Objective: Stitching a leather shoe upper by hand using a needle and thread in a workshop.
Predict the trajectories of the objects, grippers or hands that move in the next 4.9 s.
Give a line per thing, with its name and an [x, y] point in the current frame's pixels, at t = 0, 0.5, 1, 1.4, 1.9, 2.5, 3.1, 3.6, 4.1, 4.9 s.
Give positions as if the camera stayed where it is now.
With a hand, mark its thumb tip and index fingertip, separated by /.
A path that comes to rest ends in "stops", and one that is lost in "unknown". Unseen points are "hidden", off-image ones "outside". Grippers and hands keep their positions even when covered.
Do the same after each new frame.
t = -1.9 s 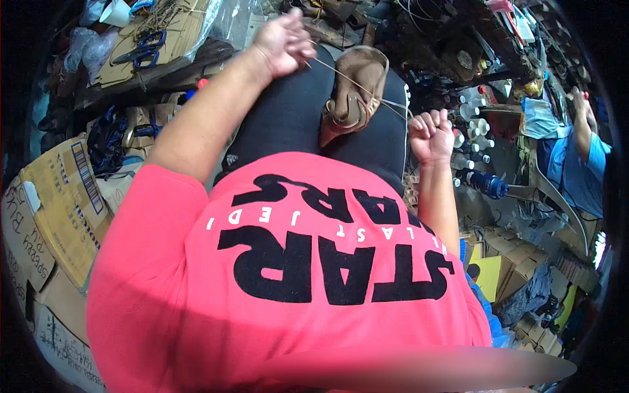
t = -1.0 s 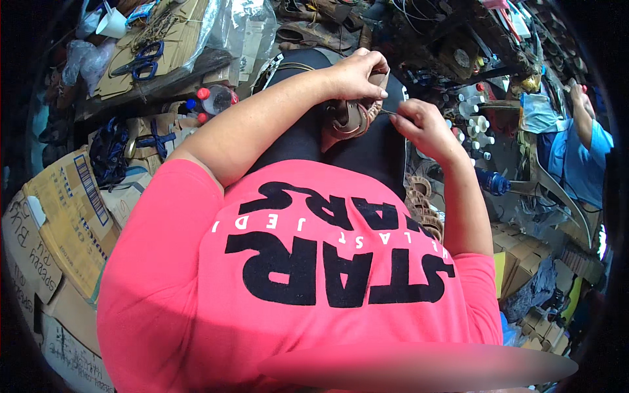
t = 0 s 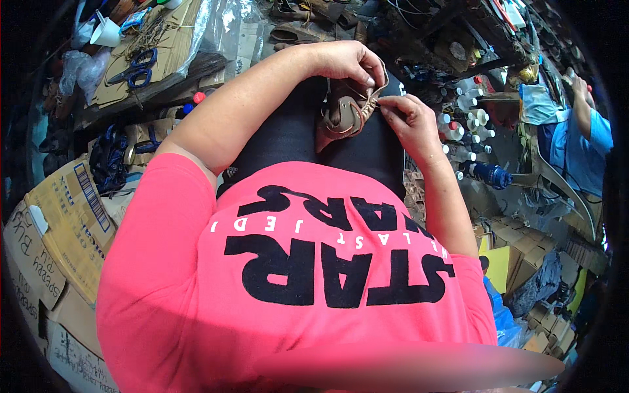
tan stitching thread: [371, 100] [371, 99] [356, 94] [368, 97] [369, 98] [369, 99] [372, 100] [387, 103] [367, 98] [363, 96]
left hand: [373, 87]/[382, 89] [368, 93]/[380, 88] [331, 96]/[337, 92] [346, 89]/[359, 86] [349, 91]/[360, 89] [350, 95]/[361, 88] [351, 92]/[350, 88] [360, 94]/[362, 90] [332, 89]/[336, 84] [225, 53]/[231, 46]
right hand: [386, 111]/[382, 102] [380, 105]/[376, 96] [385, 117]/[380, 105] [399, 115]/[382, 100] [396, 112]/[380, 99] [383, 113]/[380, 96] [390, 109]/[392, 108] [421, 97]/[425, 96] [400, 110]/[397, 107] [429, 131]/[427, 133]

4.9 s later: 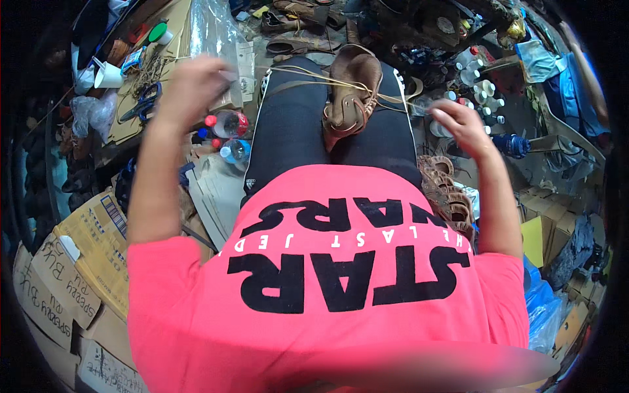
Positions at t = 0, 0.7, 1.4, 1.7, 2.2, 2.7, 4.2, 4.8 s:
tan stitching thread: [360, 88] [359, 89] [389, 97] [375, 91] [369, 91] [365, 96] [359, 86] [355, 87]
left hand: [221, 76]/[225, 68] [303, 90]/[299, 91] [372, 87]/[365, 71] [371, 89]/[368, 85] [366, 88]/[369, 86] [357, 72]/[357, 52] [259, 24]/[264, 46] [323, 87]/[312, 68]
right hand: [434, 110]/[433, 112] [399, 107]/[405, 106] [396, 94]/[394, 87] [387, 93]/[384, 86] [382, 100]/[379, 92] [375, 95]/[375, 91] [449, 57]/[434, 59] [432, 83]/[433, 53]

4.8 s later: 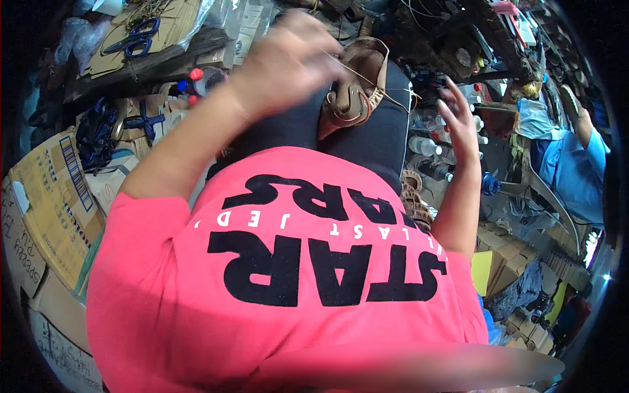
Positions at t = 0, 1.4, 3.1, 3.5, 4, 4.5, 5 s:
brown leather shoe upper: [357, 86] [349, 103] [358, 83] stops
tan stitching thread: [371, 85] [387, 112] [354, 70] [368, 68] [352, 77] [353, 72] [376, 103]
left hand: [339, 74]/[335, 51] [382, 94]/[380, 76] [319, 36]/[327, 34] [335, 43]/[345, 35] [315, 53]/[311, 43] outside/[276, 9] [332, 95]/[344, 64]
right hand: [435, 105]/[446, 80] [424, 114]/[425, 124] [384, 110]/[395, 117] [386, 110]/[397, 119] [384, 110]/[395, 120] [382, 111]/[395, 121] [440, 143]/[445, 127]

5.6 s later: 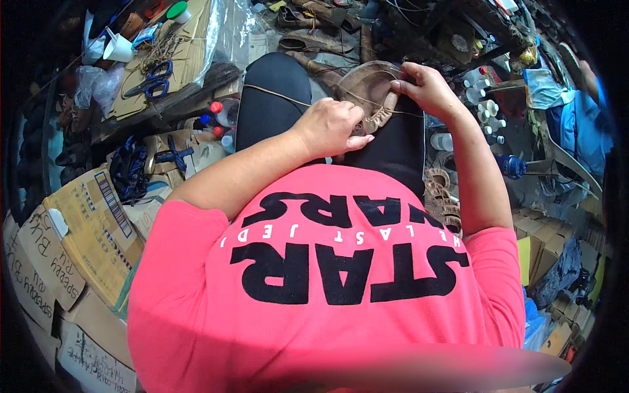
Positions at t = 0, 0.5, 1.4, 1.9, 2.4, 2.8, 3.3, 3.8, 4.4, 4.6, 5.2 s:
brown leather shoe upper: [370, 98] [359, 114] [360, 111] [360, 110] [357, 110] stops
tan stitching thread: [369, 101] [369, 101] [387, 115] [382, 108] [375, 104] [377, 105] [364, 107] [364, 99] [372, 100] stops
metal sewing needle: hidden [400, 92] [389, 112] [387, 109] [382, 104] hidden hidden hidden hidden hidden hidden
left hand: [366, 140]/[352, 122] [378, 95]/[390, 70] [370, 100]/[387, 97] [375, 98]/[389, 96] [377, 102]/[388, 94] [378, 101]/[390, 93] [342, 101]/[350, 98] [345, 97]/[348, 94] [352, 94]/[361, 94] stops
right hand: [391, 84]/[396, 80] [417, 100]/[410, 94] [402, 120]/[398, 114] [398, 120]/[394, 111] [394, 114]/[389, 105] [388, 111]/[388, 103] [394, 127]/[384, 109] [401, 119]/[388, 107] [407, 116]/[387, 105] stops

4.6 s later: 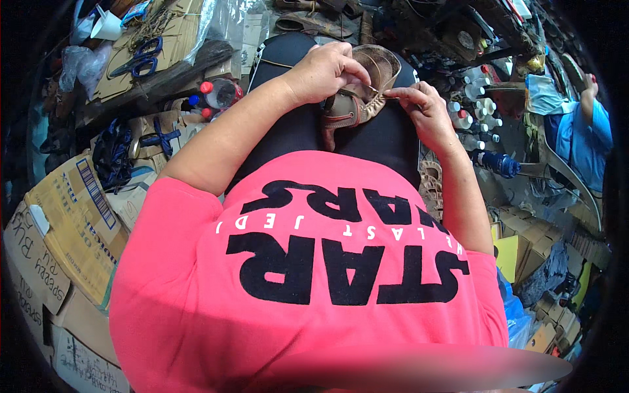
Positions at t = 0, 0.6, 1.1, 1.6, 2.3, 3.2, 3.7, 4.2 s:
tan stitching thread: [374, 88] [375, 87] [377, 89] [377, 83] [378, 85] [383, 95] [401, 100] [376, 90]
right hand: [407, 107]/[389, 94] [409, 108]/[391, 95] [406, 105]/[387, 94] [408, 110]/[389, 94] [400, 111]/[388, 95] [398, 108]/[400, 104] [434, 101]/[438, 99] [400, 100]/[396, 97]

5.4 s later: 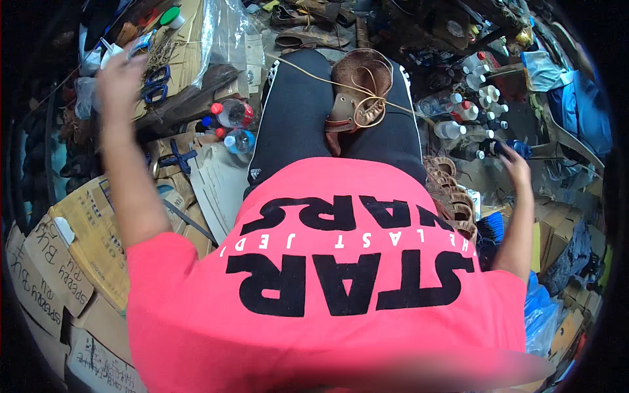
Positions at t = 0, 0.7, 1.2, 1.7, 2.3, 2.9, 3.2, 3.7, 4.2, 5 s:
brown leather shoe upper: [359, 93] [359, 93] [359, 93] [348, 102] [347, 104] [348, 104] [348, 101] [348, 90] stops
tan stitching thread: [369, 98] [372, 100] [360, 96] [384, 97] [366, 92] [361, 96] [361, 96] [379, 92] [348, 82] [379, 96]
left hand: [142, 59]/[136, 48] [319, 101]/[336, 78] [213, 67]/[210, 60] [367, 94]/[362, 83] [365, 90]/[369, 87] [357, 93]/[364, 93] [359, 78]/[362, 52] [321, 90]/[328, 79] [287, 62]/[275, 68] [337, 117]/[334, 83]
right hand: [501, 156]/[503, 143] [445, 111]/[446, 114] [450, 112]/[448, 114] [394, 92]/[393, 87] [382, 98]/[380, 91] [383, 99]/[375, 96] [377, 93]/[375, 88] [432, 73]/[425, 77] [410, 99]/[410, 97] [445, 93]/[445, 65]

